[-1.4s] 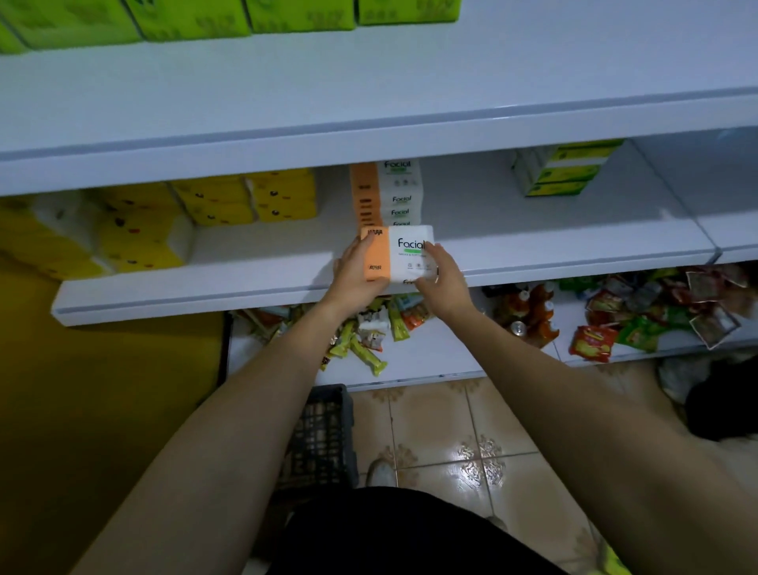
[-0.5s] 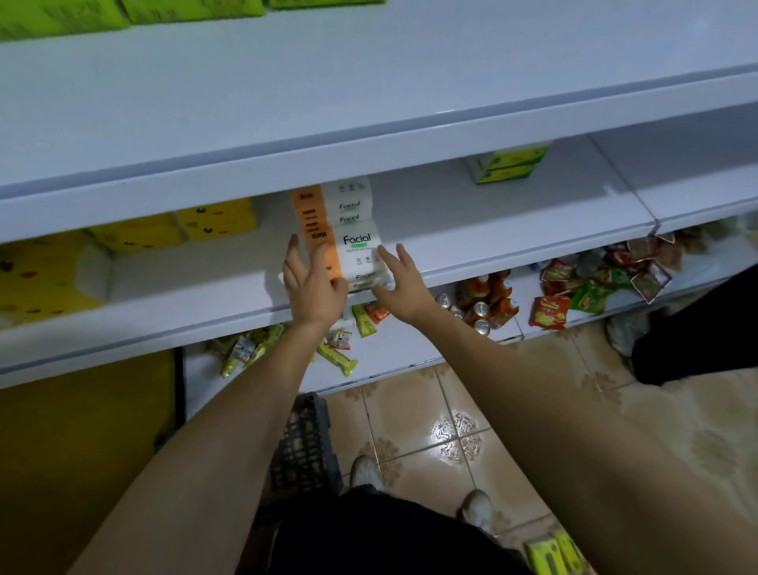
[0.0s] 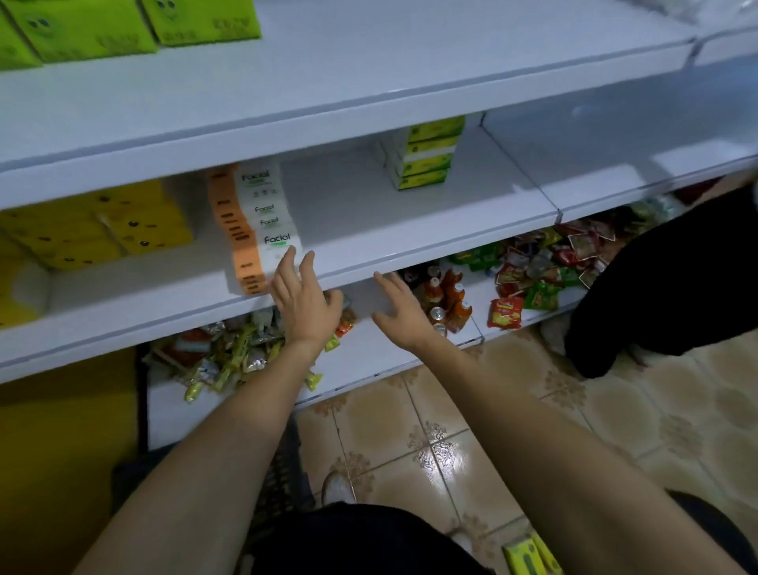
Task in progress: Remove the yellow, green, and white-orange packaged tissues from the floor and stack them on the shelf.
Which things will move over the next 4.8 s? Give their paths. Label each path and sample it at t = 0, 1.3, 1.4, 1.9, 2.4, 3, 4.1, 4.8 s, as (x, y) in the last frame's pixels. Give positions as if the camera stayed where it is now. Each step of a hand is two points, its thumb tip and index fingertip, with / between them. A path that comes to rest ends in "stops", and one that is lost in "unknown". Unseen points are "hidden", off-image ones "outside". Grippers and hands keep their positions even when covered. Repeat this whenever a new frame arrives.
white-orange Facial tissue pack: hidden (600, 557) (600, 557) (587, 565) (652, 574) (643, 474) (266, 270) (259, 239)
left hand: (329, 290)/(309, 255) (570, 542)/(576, 534) (570, 542)/(581, 532) (576, 555)/(583, 529) (632, 563)/(634, 544) (631, 482)/(614, 434) (258, 296)/(236, 263) (248, 262)/(239, 243)
right hand: (372, 309)/(376, 271) outside outside outside outside (650, 518)/(654, 488) (290, 295)/(287, 260) (279, 259)/(286, 234)

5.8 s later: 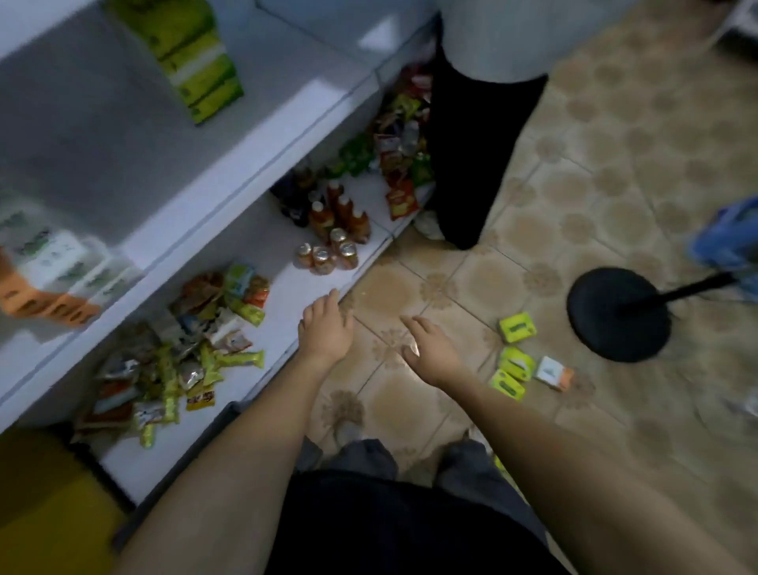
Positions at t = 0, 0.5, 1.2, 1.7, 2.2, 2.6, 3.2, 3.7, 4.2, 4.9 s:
white-orange Facial tissue pack: (554, 373) (554, 373) (559, 374) (589, 370) (628, 295) (488, 229) (118, 292) (21, 263) (29, 248) (28, 243)
left hand: (348, 307)/(330, 285) (609, 347)/(599, 334) (555, 366)/(553, 358) (593, 364)/(587, 349) (625, 300)/(614, 267) (473, 238)/(450, 243) (66, 325)/(70, 299) (30, 284)/outside (34, 272)/outside (142, 357)/(82, 360)
right hand: (402, 343)/(403, 311) (642, 389)/(649, 373) (562, 386)/(574, 382) (599, 380)/(606, 375) (661, 304)/(663, 284) (513, 257)/(520, 213) (152, 308)/(135, 268) (52, 268)/(38, 238) (62, 259)/(35, 226) (179, 321)/(160, 280)

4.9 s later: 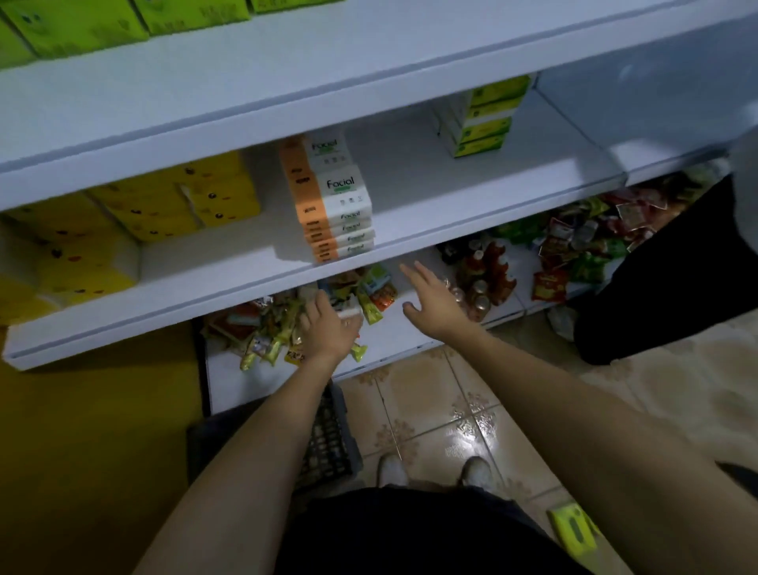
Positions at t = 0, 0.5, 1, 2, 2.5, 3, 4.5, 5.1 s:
yellow-green tissue pack: outside outside outside outside outside (737, 479) (513, 183) (490, 163)
left hand: (360, 312)/(317, 289) (586, 446)/(563, 409) outside outside/(566, 573) outside/(689, 529) (723, 488)/(681, 428) (503, 190)/(483, 189) (484, 171)/(475, 158)
right hand: (404, 301)/(404, 263) (610, 509)/(617, 478) outside outside outside outside (541, 193)/(542, 172) (517, 172)/(514, 156)

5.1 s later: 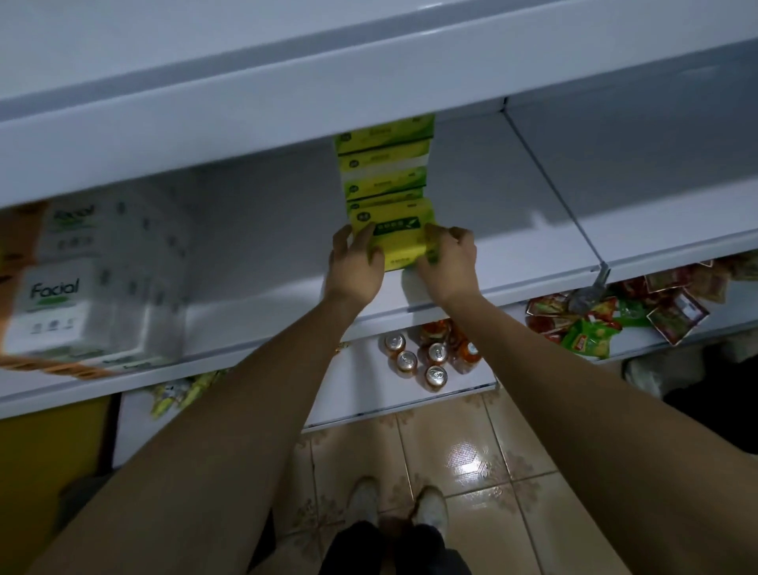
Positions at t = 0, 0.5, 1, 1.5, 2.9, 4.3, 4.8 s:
yellow-green tissue pack: outside outside outside outside outside (394, 343) (395, 223)
left hand: (374, 248)/(370, 223) (380, 252)/(351, 224) (415, 501)/(402, 444) outside outside (347, 370)/(345, 339) (372, 260)/(358, 243)
right hand: (423, 253)/(427, 225) (414, 289)/(427, 237) (445, 544)/(467, 479) outside outside (436, 416)/(441, 364) (430, 252)/(432, 224)

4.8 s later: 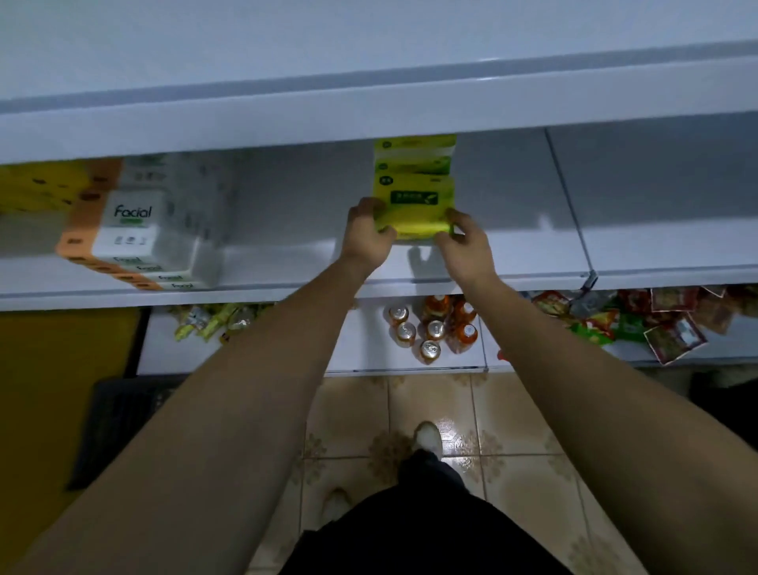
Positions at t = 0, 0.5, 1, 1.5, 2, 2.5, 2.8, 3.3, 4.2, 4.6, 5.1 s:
yellow-green tissue pack with tissue sticking out: outside outside outside outside outside outside outside outside (421, 273) (414, 183) (414, 181)
left hand: (387, 233)/(378, 216) (390, 231)/(358, 195) (401, 449)/(397, 402) outside outside outside outside outside (380, 297)/(378, 251) (384, 208)/(378, 188) (393, 195)/(379, 172)
right hand: (437, 234)/(445, 210) (434, 245)/(447, 212) (423, 494)/(445, 450) outside outside outside outside outside (427, 324)/(464, 269) (438, 215)/(447, 175) (436, 205)/(452, 167)

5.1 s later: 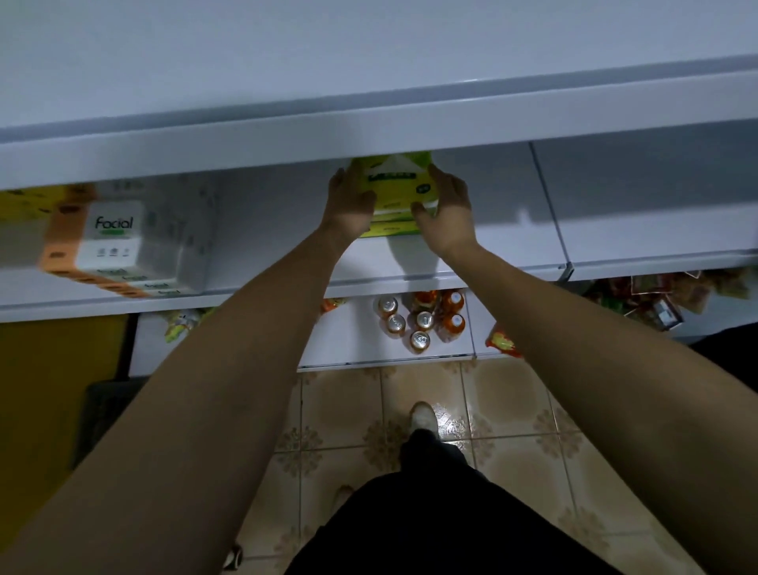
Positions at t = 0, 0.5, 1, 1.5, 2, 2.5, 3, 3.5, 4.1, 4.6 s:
yellow-green tissue pack: (509, 555) (509, 555) (509, 555) (509, 555) (506, 552) outside outside (419, 416) (403, 190) (397, 157)
left hand: (374, 196)/(360, 173) (342, 337)/(321, 300) outside/(473, 528) (511, 571)/(513, 553) (495, 543)/(498, 526) outside/(509, 564) outside/(525, 542) (412, 440)/(388, 369) (401, 223)/(366, 179) (385, 185)/(364, 153)
right hand: (416, 205)/(431, 166) (403, 364)/(423, 317) outside outside (506, 567)/(525, 560) outside outside (430, 458)/(463, 398) (422, 215)/(439, 175) (426, 179)/(430, 140)

